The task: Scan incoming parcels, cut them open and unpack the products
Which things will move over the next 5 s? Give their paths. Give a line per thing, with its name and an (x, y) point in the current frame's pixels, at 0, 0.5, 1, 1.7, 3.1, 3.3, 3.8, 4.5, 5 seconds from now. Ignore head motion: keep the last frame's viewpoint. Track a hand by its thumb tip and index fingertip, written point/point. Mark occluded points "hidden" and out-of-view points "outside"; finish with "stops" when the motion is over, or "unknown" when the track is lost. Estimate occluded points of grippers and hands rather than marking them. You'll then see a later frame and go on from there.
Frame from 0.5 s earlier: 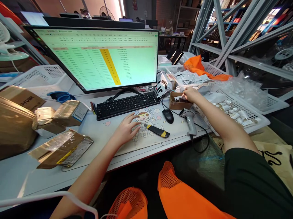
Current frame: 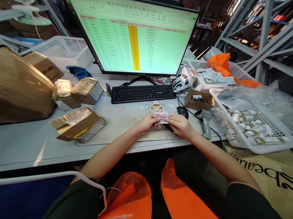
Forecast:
small pink packet: (161, 118) (152, 109) (154, 111) (156, 113) (148, 121) (149, 127) (146, 125) (147, 126) (149, 123)
small white product box: hidden hidden hidden hidden (182, 99) (159, 119) (155, 113) (156, 118) (157, 117)
grey barcode scanner: (206, 123) (202, 119) (213, 129) (204, 128) hidden (204, 124) (210, 124) (203, 126) (208, 127)
left hand: (163, 117)/(163, 120) (154, 111)/(153, 105) (154, 115)/(151, 101) (155, 117)/(157, 109) (155, 112)/(160, 114) (161, 120)/(161, 116) (157, 113)/(153, 116) (158, 114)/(156, 118) (159, 115)/(158, 117)
right hand: (170, 124)/(163, 121) (191, 115)/(197, 109) (202, 128)/(205, 125) (196, 127)/(201, 127) (183, 105)/(191, 91) (172, 125)/(177, 109) (203, 126)/(208, 124) (197, 127)/(199, 128) (196, 107)/(197, 103)

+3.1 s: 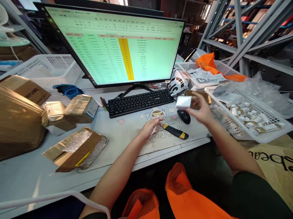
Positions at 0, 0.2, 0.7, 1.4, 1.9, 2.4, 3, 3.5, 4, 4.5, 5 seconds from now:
small pink packet: (154, 130) (155, 136) (153, 134) (154, 136) (155, 133) (153, 134) (156, 136) (153, 130) (151, 125) (209, 91) (199, 97)
small white product box: (184, 102) (164, 125) (159, 120) (162, 125) (162, 124) (160, 123) (162, 124) (150, 124) (151, 122) (211, 89) hidden
left hand: (160, 119)/(164, 121) (167, 127)/(165, 122) (163, 120)/(157, 124) (164, 122)/(161, 125) (165, 122)/(163, 124) (163, 120)/(160, 122) (165, 124)/(163, 120) (136, 115)/(146, 115) (140, 118)/(149, 112) (140, 115)/(150, 113) (153, 115)/(157, 119)
right hand: (186, 108)/(190, 93) (179, 130)/(181, 113) (207, 125)/(211, 122) (202, 127)/(204, 127) (196, 107)/(196, 103) (193, 106)/(192, 106) (163, 130)/(164, 126) (151, 131)/(152, 125) (148, 128)/(151, 121) (201, 94)/(206, 88) (186, 107)/(184, 104)

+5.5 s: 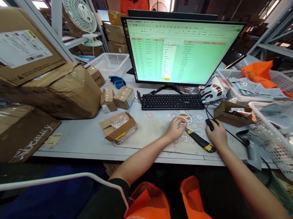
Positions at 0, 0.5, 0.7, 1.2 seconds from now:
left hand: (186, 123)/(187, 125) (186, 124)/(187, 125) (189, 127)/(190, 126) (123, 138)/(110, 125)
right hand: (208, 125)/(209, 120) (207, 126)/(210, 119) (208, 126)/(213, 118) (210, 125)/(216, 116)

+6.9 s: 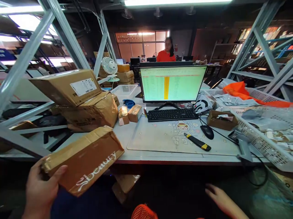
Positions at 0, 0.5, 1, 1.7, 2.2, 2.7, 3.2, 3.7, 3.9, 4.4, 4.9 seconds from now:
grey barcode scanner: (243, 146) (245, 140) (243, 140) (196, 152) (185, 153) (183, 145) (222, 145) (233, 134) (237, 141) stops
black and yellow utility knife: (198, 142) (198, 142) (198, 142) (198, 142) (198, 142) (198, 142) (198, 142) (198, 142) (198, 142) (198, 142) (193, 139)
Sbeauty cardboard parcel: hidden (142, 137) (147, 138) (145, 137) (148, 134) (139, 132) (148, 134) (150, 134) (150, 130) (148, 130) (151, 131)
right hand: (207, 189)/(206, 189) (237, 144)/(237, 142) (237, 142)/(244, 146) (189, 160)/(186, 152) (183, 161)/(180, 153) (181, 150)/(182, 154) (218, 143)/(221, 145) (226, 130)/(228, 134) (191, 122)/(193, 122) (182, 117)/(184, 116) (194, 142)/(194, 135)

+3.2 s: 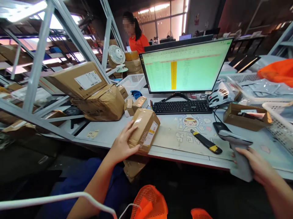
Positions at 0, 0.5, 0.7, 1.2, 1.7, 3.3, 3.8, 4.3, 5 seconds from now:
grey barcode scanner: (238, 150) (259, 139) (263, 148) stops
black and yellow utility knife: (206, 142) (206, 142) (206, 142) (206, 142) (200, 137) (201, 138) (201, 137) (202, 137) (204, 137)
Sbeauty cardboard parcel: (144, 130) (146, 130) (147, 126) (145, 126) (149, 126) (144, 126) stops
worn taped parcel with black print: hidden hidden hidden hidden hidden (122, 70) (104, 102) (76, 148) (88, 132)
left hand: (138, 143)/(138, 126) (145, 137)/(144, 122) (145, 135)/(145, 120) (144, 134)/(144, 120) (139, 133)/(147, 115) (124, 71)/(107, 65) unknown
right hand: (232, 147)/(235, 150) (247, 133)/(249, 138) (201, 117)/(203, 117) (190, 110)/(194, 109) (200, 141)/(202, 133) (201, 140)/(202, 137) (202, 140)/(203, 137) unknown

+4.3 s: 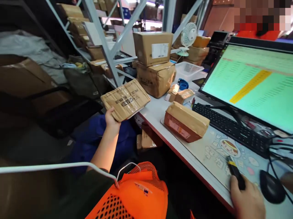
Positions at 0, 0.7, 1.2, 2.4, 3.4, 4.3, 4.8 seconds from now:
black and yellow utility knife: (235, 171) (238, 172) (204, 155) (228, 168) (193, 153) (231, 165) (199, 149)
Sbeauty cardboard parcel: (186, 122) (186, 122) (185, 121) (175, 115) (183, 120) (175, 123) (183, 136)
worn taped parcel with black print: (125, 100) (136, 93) stops
left hand: (115, 107)/(113, 100) (179, 124)/(179, 105) (185, 133)/(203, 119) (165, 118)/(175, 117) (180, 143)/(185, 118) (178, 118)/(181, 107) (176, 137)/(176, 124)

